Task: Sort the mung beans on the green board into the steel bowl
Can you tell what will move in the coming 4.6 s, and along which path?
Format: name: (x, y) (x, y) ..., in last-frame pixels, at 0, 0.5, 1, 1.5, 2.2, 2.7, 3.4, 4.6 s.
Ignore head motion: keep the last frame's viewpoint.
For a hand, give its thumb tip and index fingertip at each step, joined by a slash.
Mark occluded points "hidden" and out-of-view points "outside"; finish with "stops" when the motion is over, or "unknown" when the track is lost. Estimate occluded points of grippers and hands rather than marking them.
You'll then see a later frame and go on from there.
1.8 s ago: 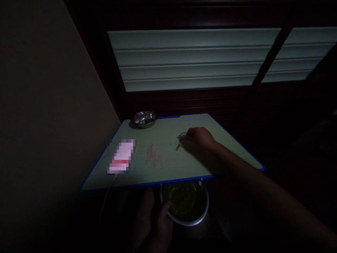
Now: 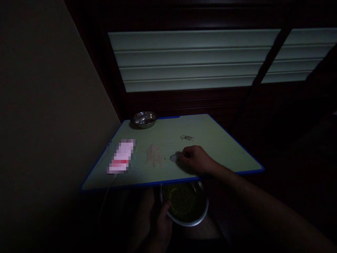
small clear plastic scraper: (175, 157) (171, 156) (172, 154) (178, 143) (178, 154) (188, 156) (190, 154) (182, 166)
left hand: (168, 199)/(162, 185) (169, 199)/(162, 184) (169, 199)/(165, 186) (171, 200)/(165, 184) (169, 198)/(168, 188) (169, 198)/(165, 186) (170, 200)/(158, 182) (168, 200)/(165, 187)
right hand: (181, 158)/(183, 162) (175, 158)/(177, 161) (177, 157)/(177, 160) (185, 143)/(183, 145) (183, 156)/(183, 160) (193, 157)/(196, 161) (193, 156)/(195, 159) (191, 165)/(193, 168)

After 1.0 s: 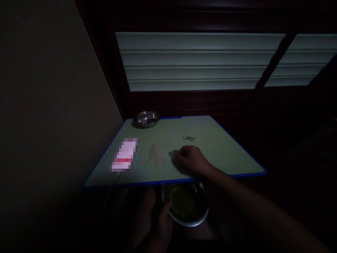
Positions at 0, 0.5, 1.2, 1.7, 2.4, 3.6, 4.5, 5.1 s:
small clear plastic scraper: (174, 154) (180, 143) (180, 154) (190, 156) (192, 155) (184, 166) (190, 158) (189, 157)
left hand: (170, 199)/(166, 186) (172, 200)/(166, 184) (170, 198)/(169, 188) (170, 198)/(166, 186) (171, 199)/(159, 182) (169, 199)/(165, 187) (170, 197)/(170, 188) (169, 196)/(168, 188)
right hand: (179, 157)/(179, 160) (187, 144)/(185, 145) (186, 156)/(185, 161) (195, 158)/(198, 162) (195, 157)/(197, 160) (193, 165)/(195, 169) (196, 158)/(195, 162) (194, 157)/(193, 161)

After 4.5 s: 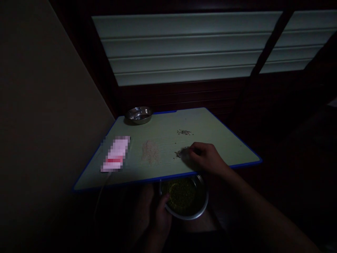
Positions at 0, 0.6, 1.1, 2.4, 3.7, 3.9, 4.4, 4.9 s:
small clear plastic scraper: (185, 153) (184, 152) (185, 152) (182, 153) (177, 162) (177, 166) (178, 164) (185, 152)
right hand: (190, 152)/(190, 156) (189, 151)/(188, 155) (189, 152)/(189, 156) (187, 154)/(186, 158) (184, 161)/(186, 164) (184, 164)/(186, 168) (186, 163)/(189, 166) (188, 152)/(189, 156)

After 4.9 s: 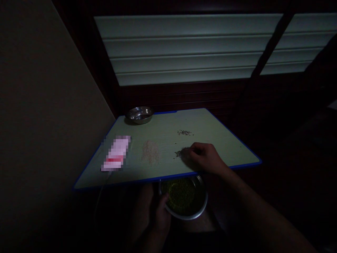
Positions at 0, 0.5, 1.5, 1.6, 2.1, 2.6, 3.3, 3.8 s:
small clear plastic scraper: (185, 153) (183, 153) (182, 153) (181, 153) (182, 154) (185, 152) (182, 156) (179, 158)
left hand: (166, 192)/(166, 185) (167, 192)/(166, 183) (167, 193)/(161, 182) (166, 193)/(161, 181) (167, 193)/(162, 181) (169, 193)/(163, 179) (166, 193)/(160, 180) (167, 192)/(160, 180)

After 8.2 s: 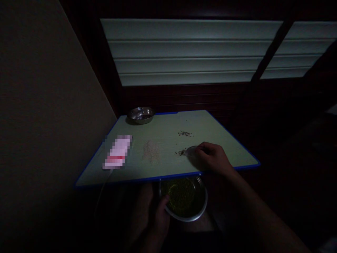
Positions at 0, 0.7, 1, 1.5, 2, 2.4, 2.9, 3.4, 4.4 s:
small clear plastic scraper: (191, 151) (189, 152) (187, 151) (190, 153) (192, 155) (188, 157) (188, 154) (188, 155) (183, 156)
right hand: (198, 151)/(197, 154) (196, 153)/(195, 157) (193, 153)/(190, 155) (197, 153)/(195, 157) (198, 157)/(200, 161) (194, 157)/(196, 162) (194, 155)/(194, 159) (193, 156)/(194, 160) (187, 157)/(188, 162)

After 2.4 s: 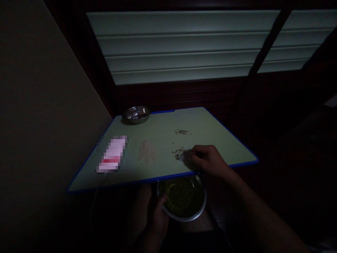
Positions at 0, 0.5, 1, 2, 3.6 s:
small clear plastic scraper: (185, 156) (185, 153) (185, 154) (180, 155) (177, 160)
right hand: (191, 156)/(193, 161) (192, 154)/(192, 157) (191, 155)/(191, 159) (185, 156)/(185, 162) (185, 160)/(186, 163)

